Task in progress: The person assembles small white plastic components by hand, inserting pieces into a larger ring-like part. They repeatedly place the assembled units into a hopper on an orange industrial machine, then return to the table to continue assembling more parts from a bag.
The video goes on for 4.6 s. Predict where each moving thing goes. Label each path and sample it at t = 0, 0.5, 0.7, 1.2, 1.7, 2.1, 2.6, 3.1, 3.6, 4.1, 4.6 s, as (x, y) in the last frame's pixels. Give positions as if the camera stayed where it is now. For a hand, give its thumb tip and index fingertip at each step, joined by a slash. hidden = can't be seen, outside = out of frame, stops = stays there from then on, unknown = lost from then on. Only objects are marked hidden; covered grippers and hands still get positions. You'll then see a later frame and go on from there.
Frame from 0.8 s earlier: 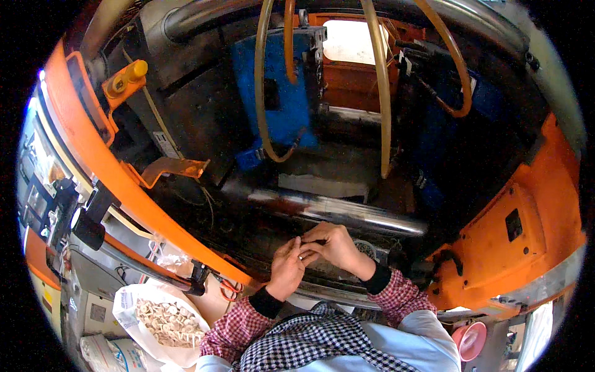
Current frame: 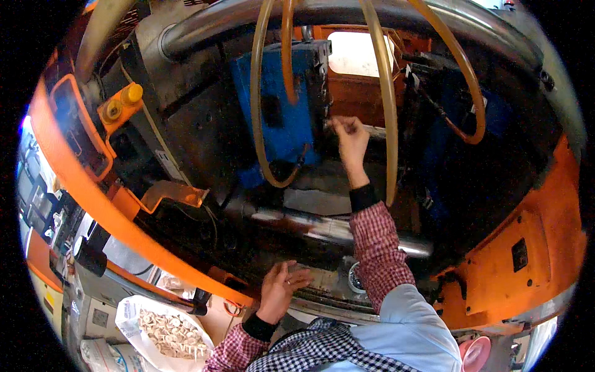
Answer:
orange sliding machine door with windows: (121, 226) (121, 226) (121, 226) (121, 226) (102, 199) (142, 192) (365, 243) (291, 252) (194, 242) stops
white plastic runner with molded discs: hidden hidden hidden hidden hidden hidden hidden hidden hidden (207, 338) (181, 341)
left hand: (285, 263)/(295, 262) (289, 276)/(294, 273) (291, 271)/(299, 271) (294, 281)/(294, 276) (188, 288)/(177, 281) (225, 305)/(232, 307) (396, 365)/(404, 349) (472, 363)/(480, 346) (250, 353)/(249, 346) outside (194, 358)/(197, 355)
right hand: (336, 122)/(338, 124) (330, 76)/(337, 69) (336, 78)/(344, 68) (331, 92)/(341, 72) (312, 245)/(300, 233) (326, 337)/(322, 332) (327, 329)/(326, 324) (370, 328)/(371, 323) (248, 344)/(242, 338) (204, 333)/(207, 328) (194, 342)/(193, 339)

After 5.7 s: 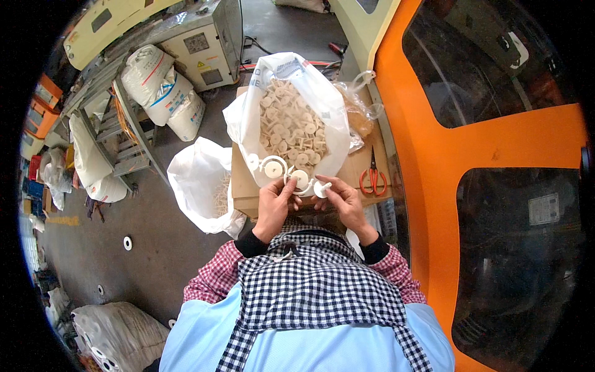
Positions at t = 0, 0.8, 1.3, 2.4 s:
white plastic runner with molded discs: (290, 175) (287, 171) (297, 161) (302, 166)
left hand: (294, 180)/(300, 184) (291, 180)/(298, 183) (290, 181)/(292, 171) (283, 181)/(283, 169)
right hand: (329, 187)/(319, 181) (307, 188)/(303, 179) (309, 160)/(306, 170) (314, 165)/(313, 147)

